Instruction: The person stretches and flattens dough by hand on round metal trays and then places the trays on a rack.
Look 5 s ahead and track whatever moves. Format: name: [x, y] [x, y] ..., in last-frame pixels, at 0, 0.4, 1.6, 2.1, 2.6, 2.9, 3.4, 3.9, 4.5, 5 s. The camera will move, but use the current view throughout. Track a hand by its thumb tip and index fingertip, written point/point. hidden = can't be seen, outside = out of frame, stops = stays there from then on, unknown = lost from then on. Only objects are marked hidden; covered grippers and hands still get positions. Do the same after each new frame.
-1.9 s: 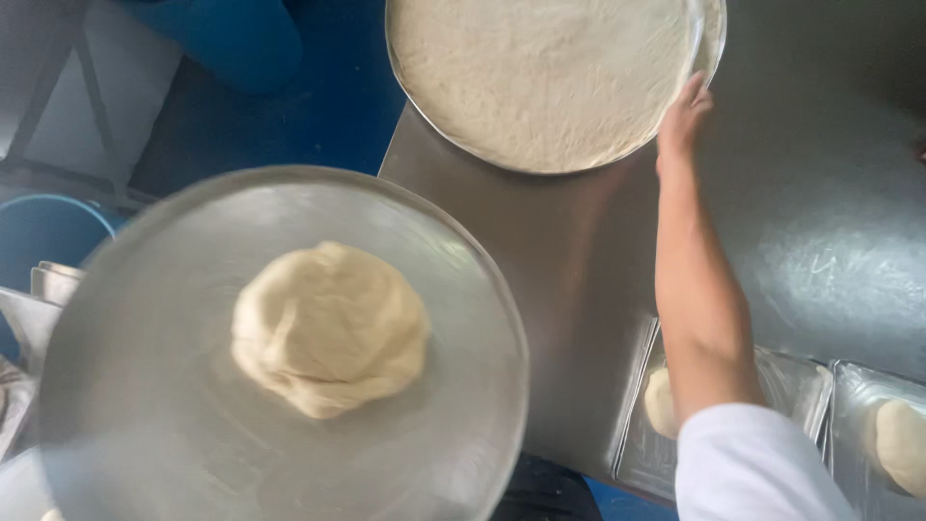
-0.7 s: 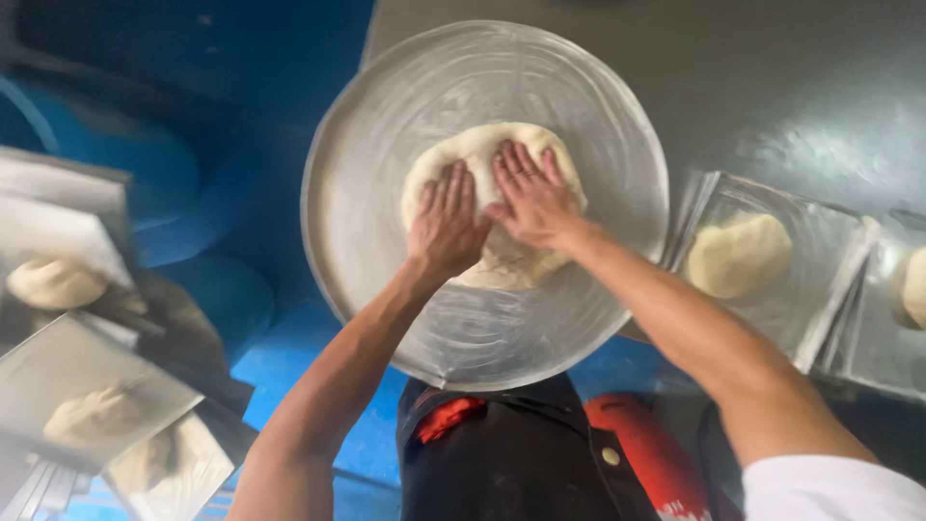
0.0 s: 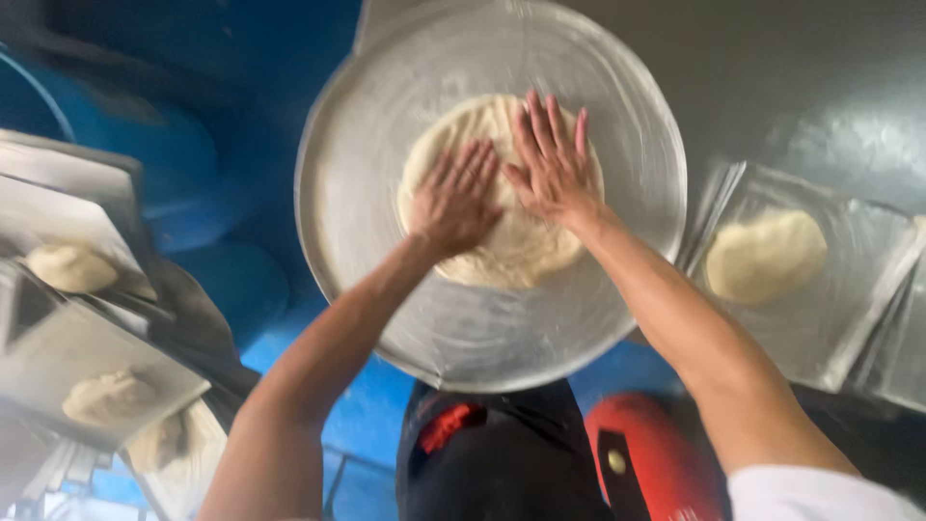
round metal tray with dough: [489, 195] [505, 223] [510, 254] [499, 263] [474, 254] [497, 246] [492, 248] [495, 274] [506, 278] [512, 290]
left hand: [504, 207]/[489, 154] [507, 246]/[494, 196] [459, 278]/[448, 230] [494, 235]/[490, 182] [528, 267]/[520, 216] [499, 292]/[483, 239] [486, 315]/[471, 267] [334, 328]/[305, 318] [336, 333]/[352, 325] [348, 329]/[359, 326]
right hand: [505, 177]/[522, 120] [504, 214]/[520, 159] [455, 269]/[462, 229] [473, 235]/[485, 177] [515, 229]/[527, 179] [535, 261]/[552, 219] [500, 279]/[517, 230] [489, 329]/[505, 278] [423, 382]/[423, 324] [433, 254]/[449, 198]

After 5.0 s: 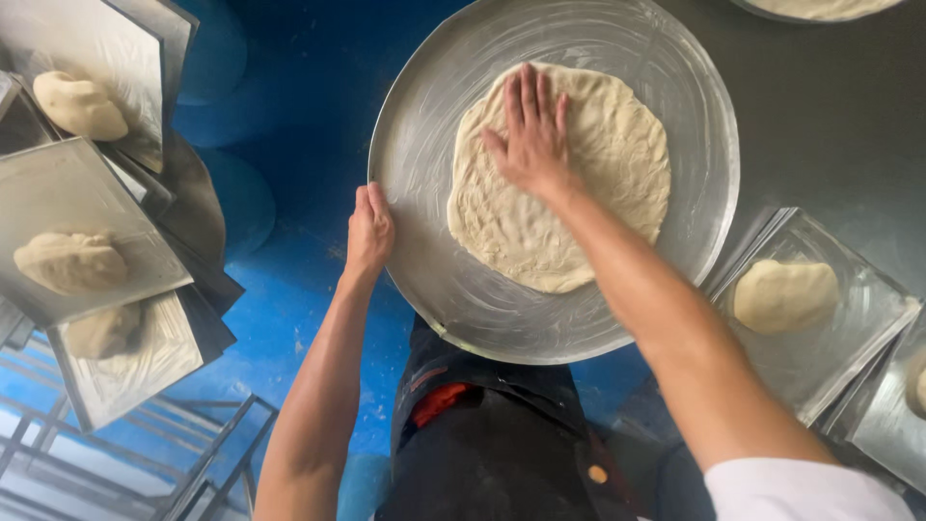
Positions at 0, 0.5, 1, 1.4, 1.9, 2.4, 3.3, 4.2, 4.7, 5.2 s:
round metal tray with dough: [554, 177] [543, 159] [535, 160] [553, 140] [552, 143] [569, 150] [560, 164] outside hidden hidden
left hand: [374, 176]/[380, 185] [352, 170]/[370, 187] [345, 160]/[367, 183] [356, 145]/[382, 163] [366, 151]/[388, 169] [378, 147]/[398, 163] [338, 149]/[366, 171] [599, 61]/[586, 57] [426, 232]/[420, 232] [398, 385]/[397, 380]
right hand: [490, 111]/[521, 59] [594, 88]/[618, 39] [578, 190]/[611, 145] [539, 221]/[578, 176] [468, 244]/[493, 191] [479, 166]/[502, 110] [804, 177]/[755, 170] [890, 125]/[877, 99] [715, 55]/[691, 57] [399, 348]/[397, 349]

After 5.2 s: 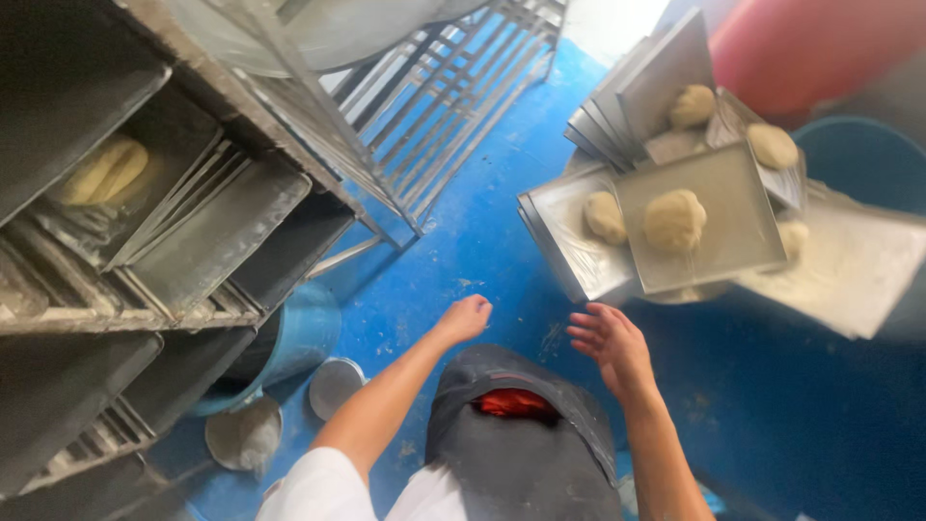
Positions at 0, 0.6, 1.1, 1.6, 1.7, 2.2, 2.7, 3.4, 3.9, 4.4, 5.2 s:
dented round metal tray with dough: [354, 20] [354, 20] [354, 20] outside outside outside outside [457, 32] [561, 275] [623, 515] outside
left hand: [489, 304]/[486, 302] [373, 260]/[377, 258] outside outside outside outside outside [344, 101]/[319, 83] [419, 226]/[419, 217] [584, 367]/[569, 379] outside
right hand: [606, 309]/[588, 306] [442, 44]/[434, 43] [438, 28]/[434, 29] [437, 25]/[426, 28] [436, 18]/[428, 19] [413, 37]/[411, 34] [404, 22]/[404, 14] [546, 152]/[553, 139] [587, 411]/[599, 399] outside outside

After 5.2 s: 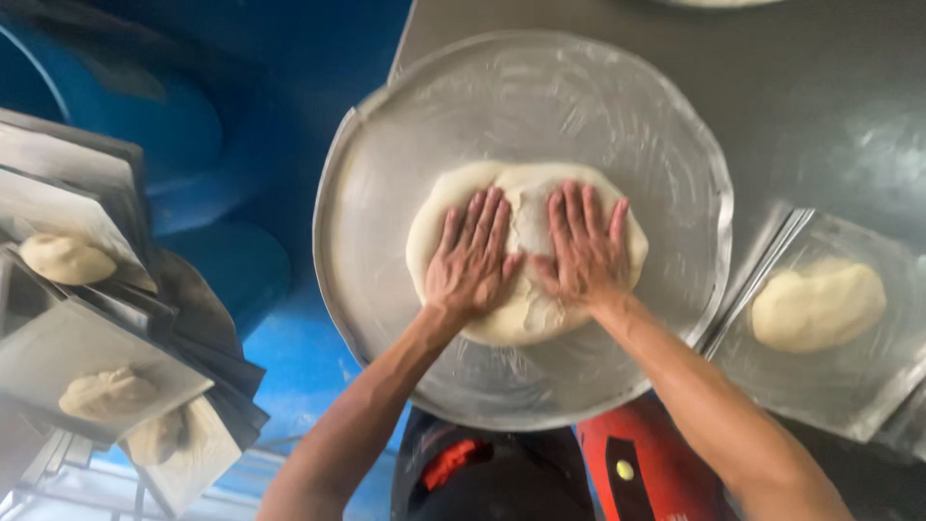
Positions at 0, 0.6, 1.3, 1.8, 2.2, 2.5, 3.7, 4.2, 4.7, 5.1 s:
dented round metal tray with dough: [522, 232] [530, 208] [504, 214] [540, 227] [526, 251] [538, 239] [575, 232] [556, 235] [539, 227] [535, 225]
left hand: [516, 247]/[498, 194] [535, 200]/[533, 138] [545, 286]/[542, 229] [492, 223]/[472, 167] [520, 211]/[527, 153] [522, 219]/[518, 160] [573, 338]/[592, 291] [609, 277]/[614, 224] [560, 178]/[566, 126] [525, 165]/[523, 108]
right hand: [531, 252]/[555, 190] [520, 192]/[542, 144] [517, 245]/[547, 193] [509, 235]/[537, 181] [488, 194]/[522, 146] [546, 194]/[579, 137] [742, 353]/[759, 309] [666, 273]/[698, 224] [563, 173]/[598, 127] [574, 142]/[605, 97]

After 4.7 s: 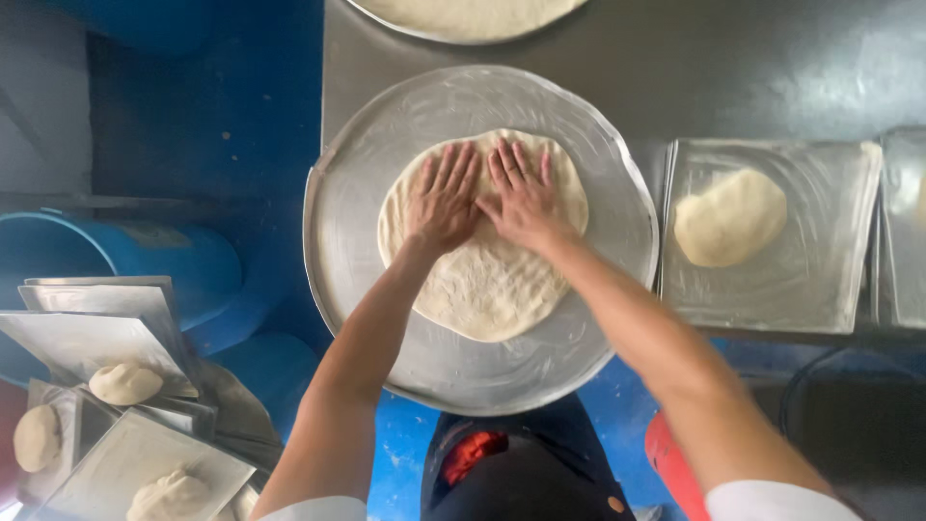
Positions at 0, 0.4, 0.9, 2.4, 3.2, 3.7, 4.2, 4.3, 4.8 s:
dented round metal tray with dough: [480, 239] [476, 238] [470, 254] [488, 212] [468, 227] [441, 208] [462, 230] [450, 219] [496, 242]
left hand: [481, 192]/[470, 148] [447, 191]/[430, 147] [447, 188]/[435, 148] [461, 246]/[452, 202] [449, 190]/[436, 150] [412, 217]/[381, 173] [429, 257]/[397, 214] [428, 253]/[400, 210] [332, 349]/[294, 341]
right hand: [480, 187]/[498, 139] [479, 159]/[494, 114] [454, 158]/[466, 125] [450, 241]/[460, 200] [447, 188]/[448, 142] [490, 190]/[492, 140] [481, 250]/[484, 202] [478, 250]/[490, 204] [557, 280]/[558, 261]

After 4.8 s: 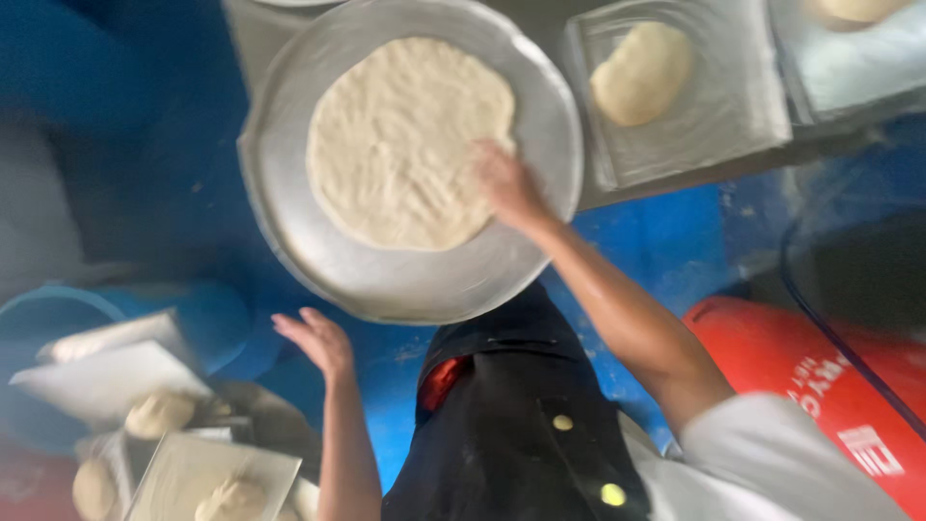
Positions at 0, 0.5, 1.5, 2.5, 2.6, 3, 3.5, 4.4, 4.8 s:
dented round metal tray with dough: [412, 156] [438, 169] outside outside stops
round metal tray fully covered with dough: [297, 3] [297, 3] [297, 3] outside [235, 97] [363, 137] [348, 150] [352, 155] [349, 129]
left hand: [309, 307]/[276, 311] [307, 297]/[324, 288] [301, 83]/[314, 92] [203, 177]/[231, 177] [221, 274]/[248, 266] [323, 305]/[349, 298] [311, 290]/[313, 272] [312, 300]/[320, 293] [330, 250]/[291, 244]
right hand: [477, 174]/[475, 160] [575, 224]/[564, 227] [814, 26]/[811, 39] [535, 51]/[530, 45] [530, 85]/[519, 93] [440, 157]/[441, 117] [294, 281]/[279, 246] [228, 190]/[230, 157] [299, 79]/[290, 55]

